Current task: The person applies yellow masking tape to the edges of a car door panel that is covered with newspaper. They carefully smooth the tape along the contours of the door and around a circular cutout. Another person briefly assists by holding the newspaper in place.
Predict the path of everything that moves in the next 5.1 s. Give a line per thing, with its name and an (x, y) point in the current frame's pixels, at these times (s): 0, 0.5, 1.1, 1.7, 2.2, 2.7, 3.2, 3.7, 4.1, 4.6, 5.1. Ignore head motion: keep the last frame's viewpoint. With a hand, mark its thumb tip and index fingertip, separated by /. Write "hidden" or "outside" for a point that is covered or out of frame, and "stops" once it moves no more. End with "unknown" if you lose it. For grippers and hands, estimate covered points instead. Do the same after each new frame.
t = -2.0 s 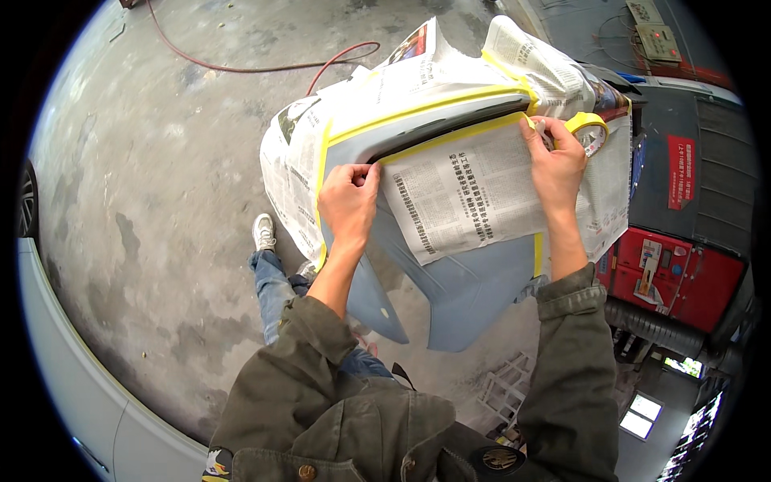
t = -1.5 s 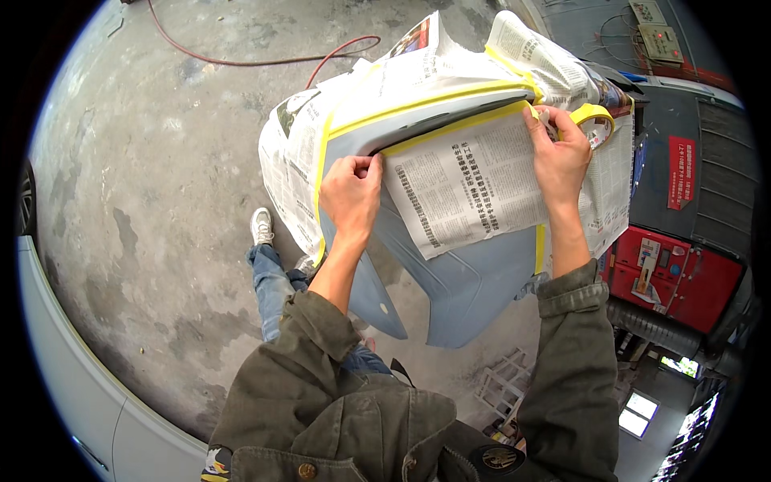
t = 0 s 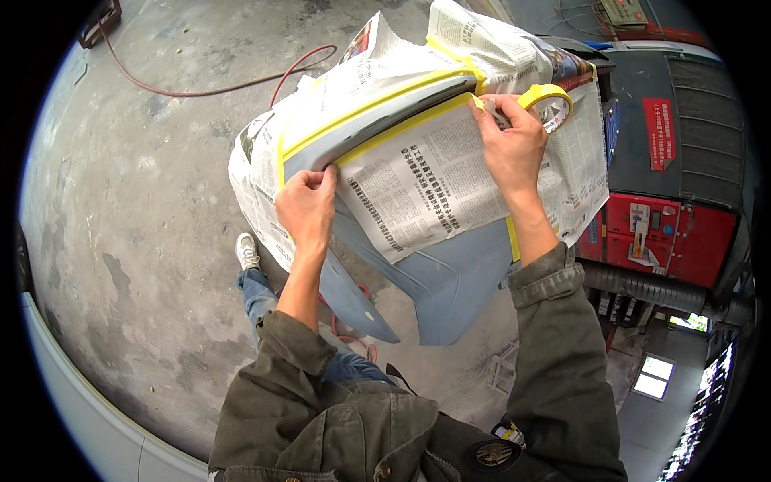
yellow masking tape roll: (548, 107) (545, 105) (544, 104) (545, 101) (541, 104) (546, 108) (538, 118) (556, 138) (552, 103) (545, 102) (543, 107)
newspaper sheet with yellow taped edge: (424, 183) (424, 180) (424, 180) (429, 178) (428, 181) (432, 181) (428, 191) (431, 211) (435, 178) (430, 173) (430, 173)
left hand: (330, 168)/(323, 180) (329, 167)/(321, 181) (337, 179)/(327, 179) (383, 190)/(383, 156) (383, 181)/(385, 151) (387, 183)/(388, 151) (371, 170)/(364, 140) (363, 186)/(363, 176) (333, 172)/(328, 171) (327, 163)/(321, 167) (327, 162)/(317, 172)
right hand: (473, 106)/(481, 101) (470, 103)/(480, 99) (471, 102)/(481, 99) (470, 101)/(481, 97) (471, 119)/(478, 114) (472, 106)/(483, 105) (475, 147)/(475, 141) (486, 164)/(489, 156) (488, 99)/(495, 96) (477, 94)/(485, 90) (474, 95)/(482, 92)

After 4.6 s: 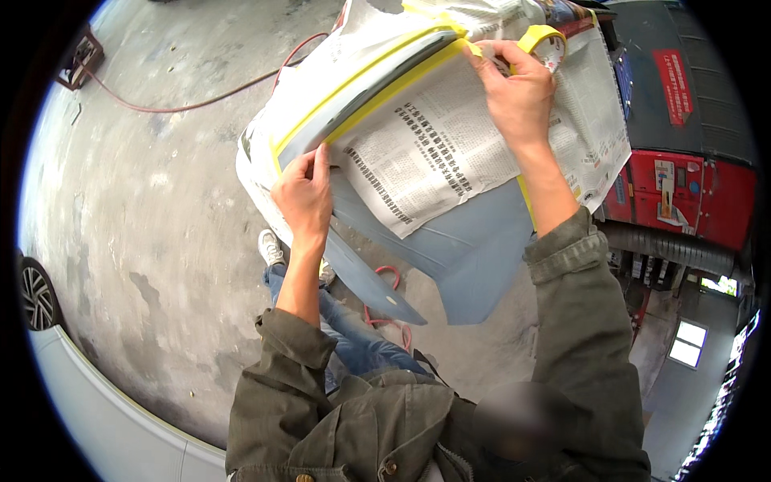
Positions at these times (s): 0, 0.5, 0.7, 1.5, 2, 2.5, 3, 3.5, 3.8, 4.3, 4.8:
yellow masking tape roll: (543, 48) (543, 54) (544, 55) (559, 53) (556, 46) (581, 77) (578, 98) (582, 102) (582, 102) (595, 116) (592, 143)
left hand: (324, 148)/(320, 154) (324, 147)/(317, 160) (320, 146)/(303, 160) (446, 50)/(413, 43) (317, 158)/(298, 162) (318, 153)/(306, 156) (322, 152)/(312, 158) (339, 169)/(332, 178) (324, 152)/(320, 164) (331, 141)/(307, 151) (314, 156)/(298, 181)
right hand: (466, 50)/(475, 45) (464, 51)/(473, 47) (464, 52)/(475, 48) (466, 37)/(498, 30) (472, 30)/(501, 30) (514, 63)/(526, 64) (511, 91)/(523, 87) (522, 90)/(532, 87) (521, 89)/(531, 86) (536, 101)/(545, 96) (533, 136)/(541, 129)

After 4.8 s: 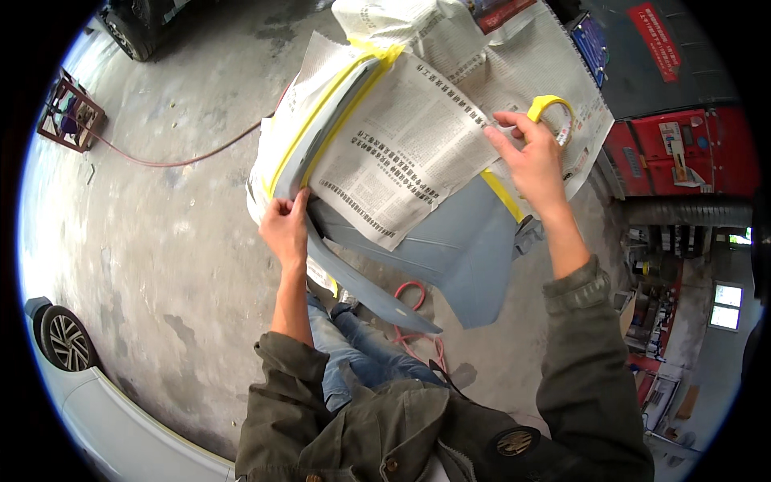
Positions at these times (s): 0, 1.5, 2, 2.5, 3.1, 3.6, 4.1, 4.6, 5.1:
yellow masking tape roll: (552, 120) (463, 230) (452, 207) (484, 185) (474, 113) (468, 131) (485, 114) (509, 122) (518, 125)
newspaper sheet with yellow taped edge: (398, 151) (394, 154) (397, 133) (409, 123) (398, 125) (396, 127) (398, 126) (406, 134) (406, 137)
left hand: (303, 190)/(294, 214) (323, 200)/(336, 201) (309, 196)/(319, 190) (341, 187)/(345, 190) (340, 187)/(339, 189) (345, 193)/(348, 186) (341, 205)/(349, 189) (335, 212)/(330, 206) (342, 205)/(348, 199)
right hand: (488, 130)/(498, 121) (452, 174)/(450, 185) (442, 164)/(436, 161) (471, 154)/(474, 154) (434, 156)/(424, 147) (444, 167)/(431, 162) (466, 158)/(451, 150) (475, 158)/(459, 151) (478, 158)/(462, 152)

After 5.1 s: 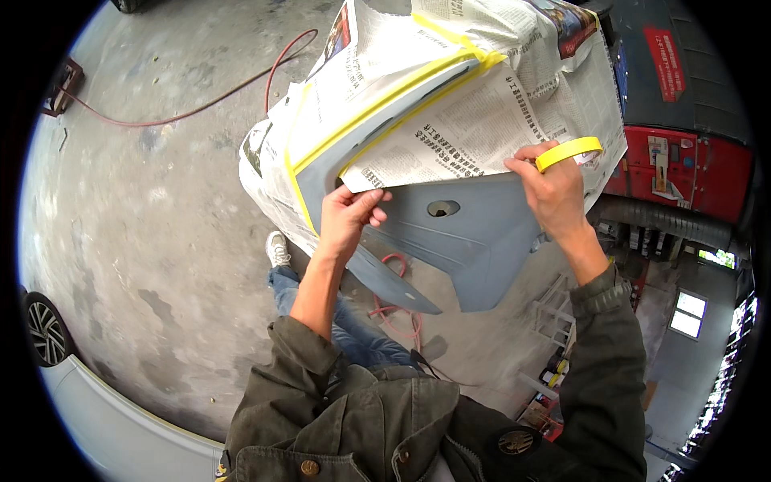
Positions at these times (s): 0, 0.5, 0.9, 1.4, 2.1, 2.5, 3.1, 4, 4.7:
yellow masking tape roll: (570, 153) (572, 153) (503, 150) (504, 155) (486, 153) (485, 155) (553, 165) (579, 130) (575, 136)
newspaper sheet with yellow taped edge: (458, 135) (455, 131) (444, 132) (438, 139) (442, 131) (439, 130) (455, 129) (468, 129) (468, 128)
left hand: (375, 192)/(379, 185) (378, 184)/(377, 173) (391, 191)/(392, 184) (395, 169)/(409, 170) (374, 170)/(372, 184) (387, 196)/(386, 183) (405, 196)/(405, 174) (414, 206)/(429, 176) (445, 208)/(458, 172)
right hand: (525, 171)/(515, 164) (514, 171)/(511, 156) (459, 175)/(448, 168) (460, 174)/(444, 168) (444, 181)/(433, 168) (444, 184)/(434, 167) (499, 177)/(498, 166) (525, 146)/(536, 141) (521, 159)/(535, 150)

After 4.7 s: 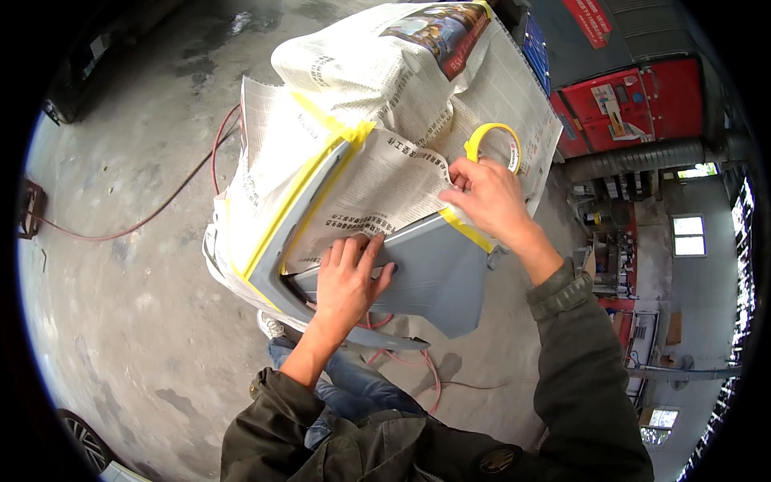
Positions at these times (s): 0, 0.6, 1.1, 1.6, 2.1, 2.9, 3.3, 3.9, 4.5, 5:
yellow masking tape roll: (494, 149) (508, 148) (411, 249) (413, 245) (456, 214) (517, 170) (515, 174) stops
left hand: (385, 268)/(384, 234) (398, 256)/(394, 234) (380, 250)/(382, 235) (382, 257)/(382, 245) (386, 226)/(375, 235) (385, 223)/(371, 231) (387, 224)/(373, 232) (388, 228)/(365, 235) (410, 220)/(387, 222) (427, 207)/(413, 208)
right hand: (443, 196)/(456, 180) (456, 187)/(469, 173) (413, 275)/(401, 218) (394, 279)/(388, 228) (453, 199)/(475, 190) (438, 202)/(461, 179) (438, 203)/(459, 187) (440, 204)/(459, 190) (452, 190)/(453, 194) (455, 192)/(455, 194)

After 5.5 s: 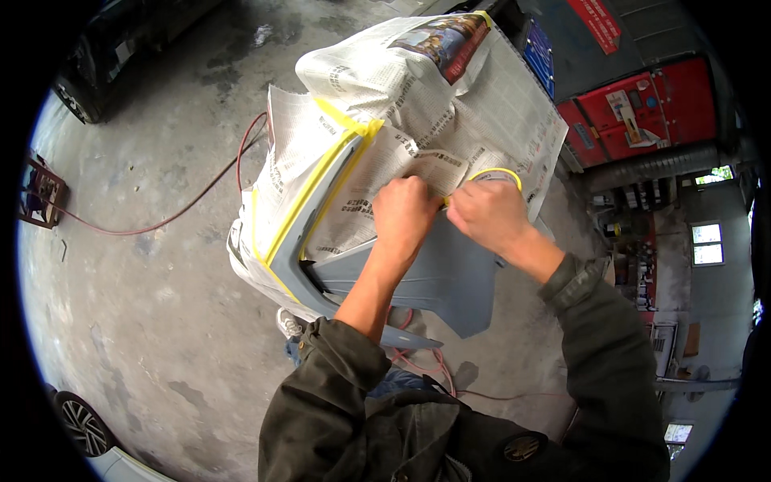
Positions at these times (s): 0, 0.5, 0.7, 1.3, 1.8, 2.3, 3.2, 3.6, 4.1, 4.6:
yellow masking tape roll: (494, 187) (558, 258) (550, 277) (499, 271) (477, 215) (396, 186) (398, 208) (435, 207) (427, 213) (427, 208)
left hand: (438, 202)/(420, 202) (454, 196)/(438, 201) (456, 209)/(455, 199) (360, 247)/(358, 241) (335, 270)/(329, 266) (332, 253)/(332, 258) (340, 275)/(340, 254) (351, 266)/(349, 243) (373, 260)/(365, 237) (373, 265)/(370, 237)
right hand: (460, 202)/(468, 202) (551, 248)/(551, 250) (546, 267)/(543, 268) (498, 270)/(493, 268) (456, 242)/(445, 218) (376, 236)/(382, 229) (374, 254)/(365, 235) (401, 247)/(395, 232) (392, 250)/(385, 234) (394, 246)/(387, 233)

